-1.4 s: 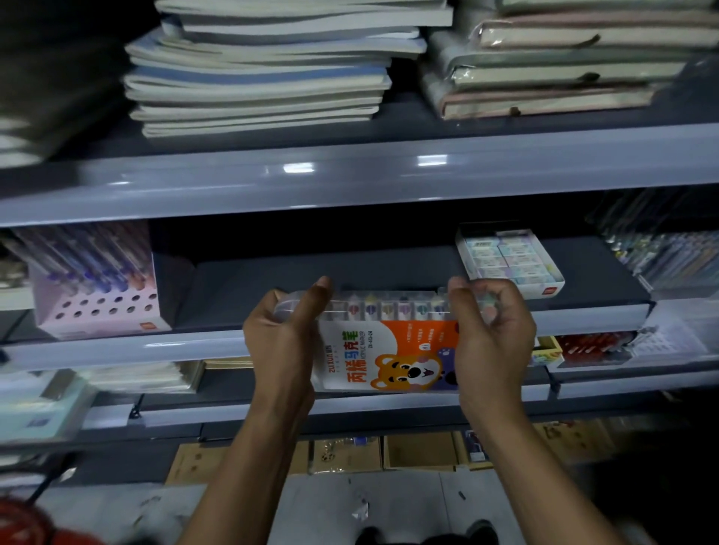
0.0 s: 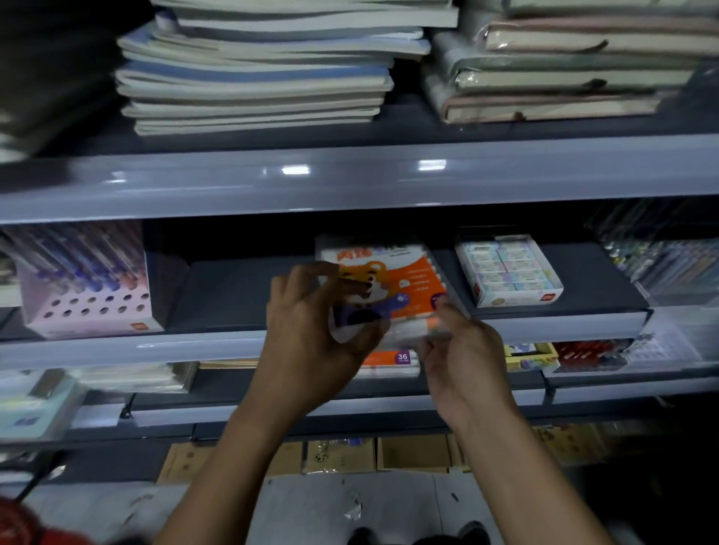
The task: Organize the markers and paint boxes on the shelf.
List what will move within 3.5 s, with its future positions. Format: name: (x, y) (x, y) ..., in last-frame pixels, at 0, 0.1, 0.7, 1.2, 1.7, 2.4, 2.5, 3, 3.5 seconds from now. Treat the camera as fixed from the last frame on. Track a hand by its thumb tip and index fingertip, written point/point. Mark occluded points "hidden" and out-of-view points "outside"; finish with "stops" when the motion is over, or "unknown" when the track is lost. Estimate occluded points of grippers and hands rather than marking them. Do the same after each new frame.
orange marker box with cartoon bear: (384, 288) (391, 283) (389, 262) (391, 260) (392, 262) (387, 274) stops
pink pen display box: (93, 280) (93, 280) (93, 280) (93, 280) (93, 280) (93, 280) (93, 280) (102, 276) (215, 269)
left hand: (381, 325)/(362, 288) (386, 338)/(367, 291) (372, 311)/(359, 288) (368, 310)/(360, 286) (329, 317)/(326, 304) (88, 309)/(94, 308) (38, 306)/(45, 305) (23, 312)/(40, 317) (143, 298)/(156, 313)
right hand: (435, 301)/(428, 299) (433, 298)/(431, 290) (404, 311)/(445, 274) (415, 313)/(436, 281) (410, 321)/(422, 292) (181, 313)/(185, 317) (149, 306)/(163, 312) (157, 296)/(169, 306) (270, 286)/(276, 296)

